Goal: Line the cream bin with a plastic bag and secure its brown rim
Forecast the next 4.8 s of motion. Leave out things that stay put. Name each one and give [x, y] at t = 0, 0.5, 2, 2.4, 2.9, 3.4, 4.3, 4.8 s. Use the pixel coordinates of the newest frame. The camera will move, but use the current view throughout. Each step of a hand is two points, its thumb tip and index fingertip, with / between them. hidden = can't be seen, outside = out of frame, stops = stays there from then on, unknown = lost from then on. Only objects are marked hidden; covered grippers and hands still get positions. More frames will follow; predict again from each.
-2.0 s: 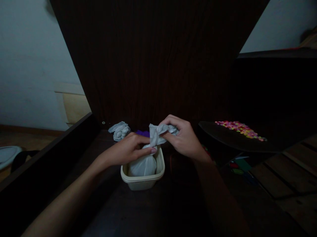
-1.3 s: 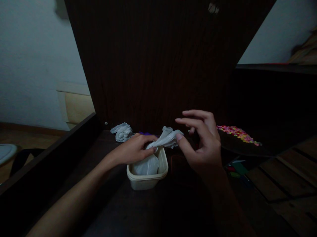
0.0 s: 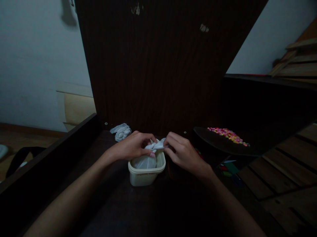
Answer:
cream plastic bin: [147, 169] [147, 169] [147, 169] [147, 169] [147, 169] [146, 163] stops
knotted, filled white plastic bag: [148, 155] [151, 157] [149, 154] hidden [173, 155] hidden [179, 129] [172, 136]
left hand: [155, 157]/[157, 146] [154, 154]/[154, 147] [155, 149]/[155, 148] [156, 148]/[155, 145] [139, 130]/[140, 128] [116, 158]/[133, 141] [137, 187]/[135, 147] [136, 187]/[135, 147]
right hand: [165, 145]/[165, 150] [164, 150]/[173, 154] [159, 141]/[156, 143] [156, 143]/[150, 140] [155, 147]/[152, 144] [160, 132]/[157, 132] [182, 120]/[182, 118] [169, 143]/[171, 130]

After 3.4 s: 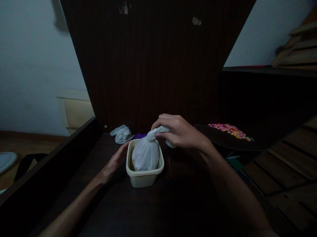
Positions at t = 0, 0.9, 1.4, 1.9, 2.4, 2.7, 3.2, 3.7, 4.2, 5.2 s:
knotted, filled white plastic bag: [147, 151] [174, 131] [169, 137] [169, 137] [173, 141] stops
purple cleaning cloth: [142, 136] [142, 136] [142, 136] [142, 136] [142, 136] [142, 136] [141, 135] [144, 131] [152, 130] [147, 176]
left hand: [114, 162]/[131, 142] [137, 189]/[135, 148] [137, 188]/[134, 149] unknown
right hand: [156, 133]/[153, 133] [180, 118]/[180, 117] [170, 142]/[170, 129] [167, 146]/[171, 127] [158, 136]/[157, 127] [148, 140]/[146, 135] [144, 144]/[145, 141] [149, 131]/[147, 131] [157, 125]/[155, 126] [145, 178]/[143, 173]

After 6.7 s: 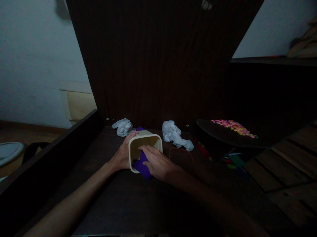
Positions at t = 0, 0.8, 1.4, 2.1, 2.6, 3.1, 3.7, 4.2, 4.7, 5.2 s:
purple cleaning cloth: [142, 166] [143, 156] [140, 152] [137, 164] [137, 163] [140, 154] [141, 157] [146, 166] [146, 157] [143, 153]
left hand: [143, 164]/[137, 136] [142, 166]/[136, 138] [142, 162]/[136, 139] [141, 161]/[137, 137] [140, 164]/[136, 138] [142, 165]/[136, 138] [141, 161]/[137, 137] [140, 167]/[136, 137] [142, 168]/[139, 140] [142, 167]/[139, 142]
right hand: [145, 161]/[137, 153] [127, 200]/[134, 157] [119, 185]/[126, 164] [126, 210]/[130, 167] [130, 208]/[130, 168] [121, 193]/[127, 166] [118, 201]/[125, 164] [136, 219]/[142, 165] [128, 194]/[135, 164] [135, 203]/[135, 170]

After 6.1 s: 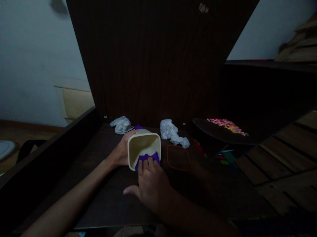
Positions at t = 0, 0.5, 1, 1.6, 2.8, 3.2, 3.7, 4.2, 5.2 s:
purple cleaning cloth: [147, 161] [155, 159] [149, 153] [143, 148] [142, 164] [148, 156] [143, 149] [145, 152] [148, 160]
left hand: [140, 161]/[136, 135] [142, 163]/[139, 137] [143, 165]/[140, 138] [142, 165]/[138, 137] [141, 163]/[137, 135] [143, 166]/[139, 136] [143, 166]/[140, 138] [142, 160]/[138, 138] [143, 166]/[140, 140]
right hand: [119, 195]/[140, 165] [114, 188]/[143, 159] [119, 184]/[139, 155] [124, 189]/[133, 158] [131, 203]/[134, 166] [142, 174]/[144, 168] [124, 187]/[132, 159] unknown

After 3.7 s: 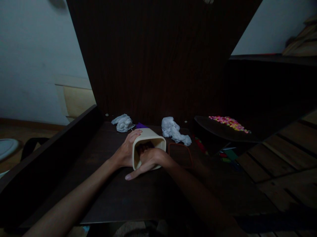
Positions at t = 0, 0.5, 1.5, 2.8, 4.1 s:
purple cleaning cloth: [145, 147] [147, 150] [150, 157] [142, 152] [141, 146]
left hand: [146, 163]/[142, 136] [144, 158]/[140, 136] [145, 164]/[143, 137] [143, 157]/[138, 135] [145, 159]/[140, 134]

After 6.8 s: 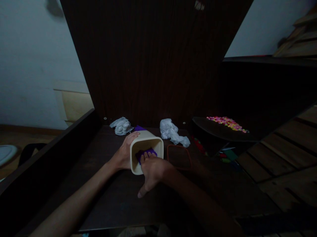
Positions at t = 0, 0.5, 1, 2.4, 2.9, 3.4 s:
purple cleaning cloth: [147, 155] [142, 150] [141, 158] hidden [142, 159] [149, 159]
right hand: [142, 199]/[139, 156] [129, 193]/[137, 164] [137, 220]/[132, 161] unknown

